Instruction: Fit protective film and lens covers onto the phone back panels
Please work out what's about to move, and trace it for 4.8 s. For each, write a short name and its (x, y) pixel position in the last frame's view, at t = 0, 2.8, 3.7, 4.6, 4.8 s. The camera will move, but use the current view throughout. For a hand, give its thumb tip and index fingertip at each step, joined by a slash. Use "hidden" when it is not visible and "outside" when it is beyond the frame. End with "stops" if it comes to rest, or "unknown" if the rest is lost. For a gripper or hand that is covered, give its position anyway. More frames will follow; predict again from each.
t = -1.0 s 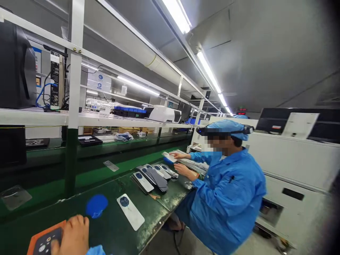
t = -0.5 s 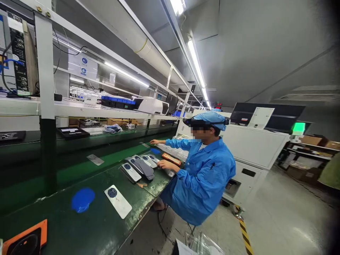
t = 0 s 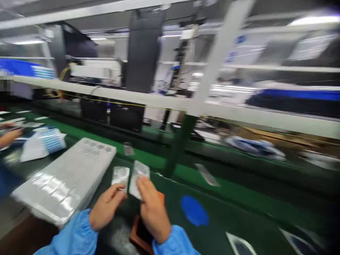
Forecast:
phone back panel: (139, 178) (115, 183) stops
phone back panel: (242, 247) (242, 247) (242, 247) (230, 244) (233, 254)
round camera lens cover: hidden (91, 153) (149, 196) (147, 200) (146, 199)
left hand: (122, 197)/(125, 190) (96, 148)/(94, 147) (123, 204)/(124, 200) (141, 205)/(148, 202) (141, 203)/(147, 204)
right hand: (143, 199)/(134, 180) (204, 227)/(206, 226) (145, 204)/(144, 190) (212, 230)/(220, 226) outside

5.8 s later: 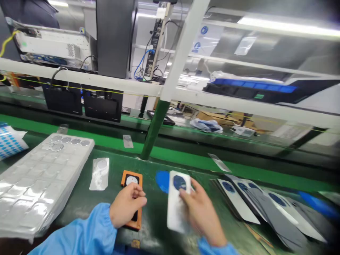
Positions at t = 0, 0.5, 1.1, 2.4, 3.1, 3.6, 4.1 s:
phone back panel: (178, 201) (123, 224) (123, 226) (128, 224) (145, 200) (131, 194) (132, 195)
round blue protective film: (180, 183) (129, 197) (130, 199) (135, 198) hidden hidden hidden
left hand: (143, 201)/(143, 194) (124, 210)/(125, 197) (124, 213)/(125, 199) (127, 212)/(128, 196) (138, 203)/(140, 189) (113, 196)/(114, 188) (113, 194)/(116, 188)
right hand: (172, 191)/(178, 178) (129, 208)/(130, 200) (131, 205)/(128, 206) (144, 195)/(143, 199) unknown

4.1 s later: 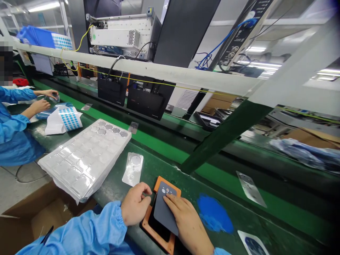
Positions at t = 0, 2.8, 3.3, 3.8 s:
phone back panel: (166, 208) (134, 171) stops
round camera lens cover: hidden (102, 130) (100, 132) (139, 164)
left hand: (147, 198)/(151, 194) (108, 126)/(105, 124) (108, 125)/(106, 124) (136, 156)/(136, 156)

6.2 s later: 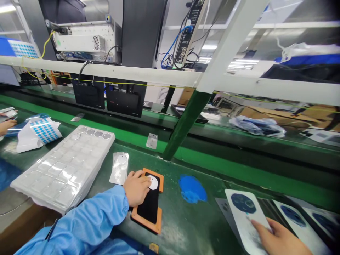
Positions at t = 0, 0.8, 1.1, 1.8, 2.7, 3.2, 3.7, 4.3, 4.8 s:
phone back panel: (249, 221) (154, 209) (149, 218) (146, 230) (149, 232) (153, 218) (170, 206) (153, 195) (152, 195)
round blue protective film: (243, 203) (156, 187) (150, 196) (152, 204) (155, 206) (190, 189) hidden hidden hidden
left hand: (149, 189)/(152, 184) (147, 190)/(149, 191) (151, 212)/(152, 198) (147, 219)/(153, 207) (148, 219)/(154, 209) (146, 215)/(151, 199) unknown
right hand: (251, 216)/(251, 216) (160, 207)/(160, 196) (152, 210)/(153, 202) (153, 214)/(150, 213) (160, 211)/(159, 219) (194, 191)/(191, 189) (167, 206)/(160, 190) (159, 197)/(149, 187) (159, 198)/(147, 189)

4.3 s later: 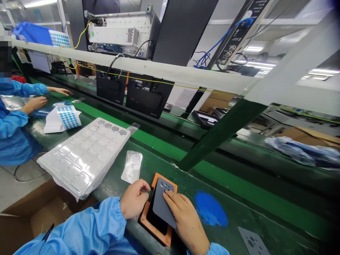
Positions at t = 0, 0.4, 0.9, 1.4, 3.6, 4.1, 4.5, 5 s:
phone back panel: (164, 203) (164, 202) (162, 206) (160, 213) (130, 167) stops
round camera lens cover: hidden hidden hidden hidden hidden (96, 126) (113, 145) (165, 204)
left hand: (147, 195)/(149, 190) (146, 193)/(150, 188) (161, 189)/(167, 187) (163, 191)/(160, 192) (108, 120)/(105, 118) (102, 117)/(99, 115) unknown
right hand: (173, 208)/(163, 194) (173, 209)/(161, 195) (169, 211)/(160, 197) (157, 162)/(154, 161) unknown

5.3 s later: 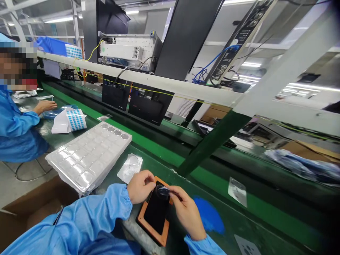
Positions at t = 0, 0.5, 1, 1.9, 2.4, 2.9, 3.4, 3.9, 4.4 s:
phone back panel: (249, 247) (249, 247) (249, 247) (249, 247) outside (182, 221) (152, 221) (151, 222) (153, 230)
left hand: (154, 184)/(155, 182) (152, 188)/(155, 188) (154, 186)/(157, 187) (157, 190)/(165, 191) (182, 219)/(188, 225) (160, 209)/(162, 205) (155, 218)/(162, 205) (152, 218)/(158, 211) (154, 221)/(160, 213)
right hand: (170, 191)/(166, 186) (171, 200)/(162, 189) (163, 197)/(158, 191) (167, 204)/(162, 194) outside (190, 225)/(189, 213) (158, 210)/(155, 206) (162, 215)/(157, 211) (165, 216)/(163, 222)

